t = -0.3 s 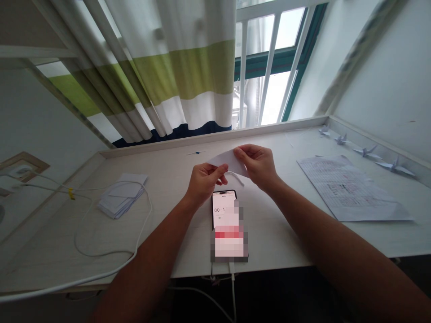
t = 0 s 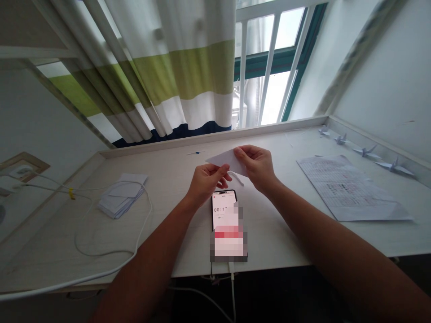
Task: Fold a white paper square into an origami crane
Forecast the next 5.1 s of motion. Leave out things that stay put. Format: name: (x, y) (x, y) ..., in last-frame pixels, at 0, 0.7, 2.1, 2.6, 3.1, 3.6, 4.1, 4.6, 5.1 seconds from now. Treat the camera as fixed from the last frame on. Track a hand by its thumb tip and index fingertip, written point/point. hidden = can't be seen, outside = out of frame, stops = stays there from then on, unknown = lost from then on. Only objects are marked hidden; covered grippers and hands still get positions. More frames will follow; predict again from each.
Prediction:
white origami paper square: (229, 161) (228, 161) (230, 160) (230, 159) (231, 156) (231, 158) (221, 156) (222, 158) (217, 157)
left hand: (231, 164)/(229, 174) (233, 165)/(231, 175) (242, 171)/(238, 182) (244, 175)/(240, 182) (244, 174)/(242, 181) (232, 165)/(229, 173) (218, 158)/(218, 171) (221, 159)/(217, 167) (216, 155)/(211, 163)
right hand: (233, 148)/(233, 152) (232, 149)/(232, 153) (236, 145)/(236, 152) (236, 145)/(236, 152) (240, 143)/(238, 148) (238, 145)/(237, 150) (228, 155)/(227, 158) (229, 154)/(230, 162) (224, 158)/(223, 163)

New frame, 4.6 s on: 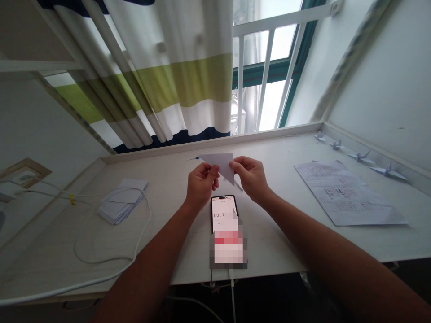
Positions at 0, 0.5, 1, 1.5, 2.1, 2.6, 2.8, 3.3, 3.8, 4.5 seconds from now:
white origami paper square: (222, 164) (217, 163) (209, 165) (222, 167) (220, 167) stops
left hand: (220, 165)/(216, 172) (216, 161)/(211, 168) (214, 159)/(220, 160) (217, 167)/(219, 162) (218, 165)/(216, 159) (215, 164)/(213, 168) (213, 164)/(214, 157) (217, 171)/(217, 165) (218, 167)/(210, 162) (220, 169)/(214, 160)
right hand: (228, 160)/(228, 168) (223, 164)/(222, 168) (215, 175)/(218, 176) (234, 154)/(236, 161) (225, 162)/(228, 165) (227, 162)/(225, 164) (228, 166)/(223, 160) (229, 168)/(225, 163) (227, 165)/(235, 158) (226, 162)/(228, 161)

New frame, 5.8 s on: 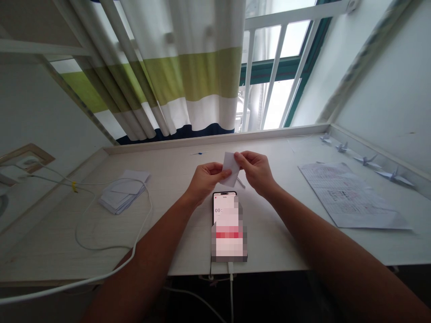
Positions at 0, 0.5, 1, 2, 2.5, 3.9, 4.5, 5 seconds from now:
white origami paper square: (230, 169) (228, 167) (229, 167) (222, 160) (219, 159) (227, 165) (224, 163) (224, 160)
left hand: (233, 170)/(231, 168) (232, 169)/(228, 167) (234, 172)/(229, 167) (227, 163)/(219, 161) (221, 158)/(218, 160) (231, 167)/(227, 172) (222, 159)/(219, 166) (213, 153)/(207, 163)
right hand: (234, 152)/(232, 161) (232, 155)/(232, 164) (234, 154)/(232, 164) (225, 162)/(225, 168) (222, 165)/(224, 171) (223, 163)/(219, 169) (224, 163)/(224, 159) (230, 160)/(229, 159)

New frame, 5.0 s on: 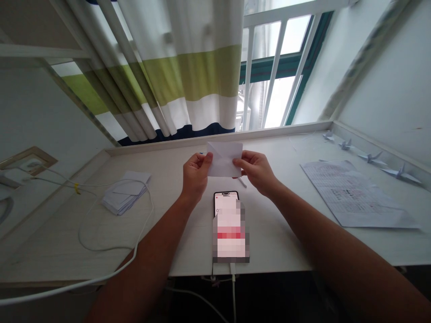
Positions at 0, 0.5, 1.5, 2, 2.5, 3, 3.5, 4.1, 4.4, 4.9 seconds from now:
white origami paper square: (224, 160) (223, 160) (226, 167) (226, 166) (231, 177) (229, 165) (232, 171) (232, 171) (234, 173) (231, 168)
left hand: (213, 153)/(207, 163) (222, 158)/(219, 158) (221, 165)/(220, 157) (221, 163)/(221, 159) (227, 173)/(226, 165) (229, 165)/(227, 171) (233, 171)/(230, 174) (233, 172)/(230, 173) (235, 173)/(231, 174) (232, 170)/(230, 170)
right hand: (231, 159)/(229, 159) (230, 157)/(231, 160) (231, 161)/(235, 156) (231, 160)/(232, 157) (227, 170)/(226, 173) (230, 156)/(230, 160) (232, 155)/(231, 159) (234, 153)/(232, 160) (234, 153)/(232, 157) (233, 154)/(231, 163)

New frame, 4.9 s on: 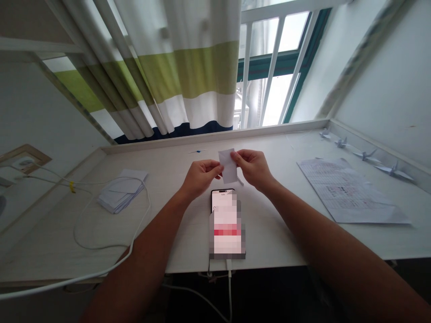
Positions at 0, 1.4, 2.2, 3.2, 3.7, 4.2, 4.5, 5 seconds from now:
white origami paper square: (228, 166) (222, 162) (214, 155) (224, 160) (227, 157) (225, 159) (223, 158) (222, 162)
left hand: (229, 167)/(227, 168) (221, 159)/(219, 165) (215, 154)/(214, 160) (223, 160)/(222, 165) (221, 160)/(211, 153) (222, 159)/(208, 152) (221, 161)/(217, 151) (222, 160)/(220, 156)
right hand: (230, 152)/(228, 161) (223, 158)/(225, 172) (223, 161)/(233, 179) (229, 152)/(221, 151) (234, 152)/(241, 135) (231, 155)/(239, 137) (229, 159)/(227, 151) (225, 160)/(225, 158)

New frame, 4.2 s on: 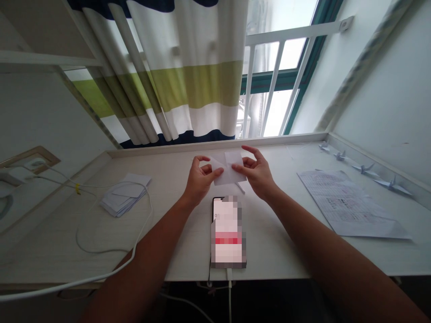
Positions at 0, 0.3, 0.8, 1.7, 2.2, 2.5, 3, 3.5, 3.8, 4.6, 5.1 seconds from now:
white origami paper square: (228, 167) (226, 167) (225, 170) (226, 178) (225, 180) (225, 175) (231, 177) (232, 176) (231, 176) (225, 172) (229, 180)
thin white paper strip: (240, 188) (240, 188) (240, 188) (240, 188) (240, 188) (240, 188) (240, 188) hidden hidden (240, 162) (240, 159)
left hand: (225, 168)/(211, 160) (224, 169)/(220, 159) (224, 168)/(223, 164) (227, 172)/(224, 174) (226, 173)/(222, 169) (227, 172)/(224, 172) (232, 173)/(232, 181) (236, 176)/(231, 183) (236, 178)/(231, 181) (229, 174)/(223, 178) (231, 180)/(225, 177)
right hand: (233, 164)/(241, 147) (231, 167)/(230, 160) (227, 169)/(227, 166) (226, 172)/(228, 171) (224, 174)/(227, 174) (227, 171)/(228, 167) (228, 167)/(229, 172) (229, 165)/(233, 172) (228, 166)/(231, 172) (243, 165)/(245, 168) (229, 169)/(233, 180)

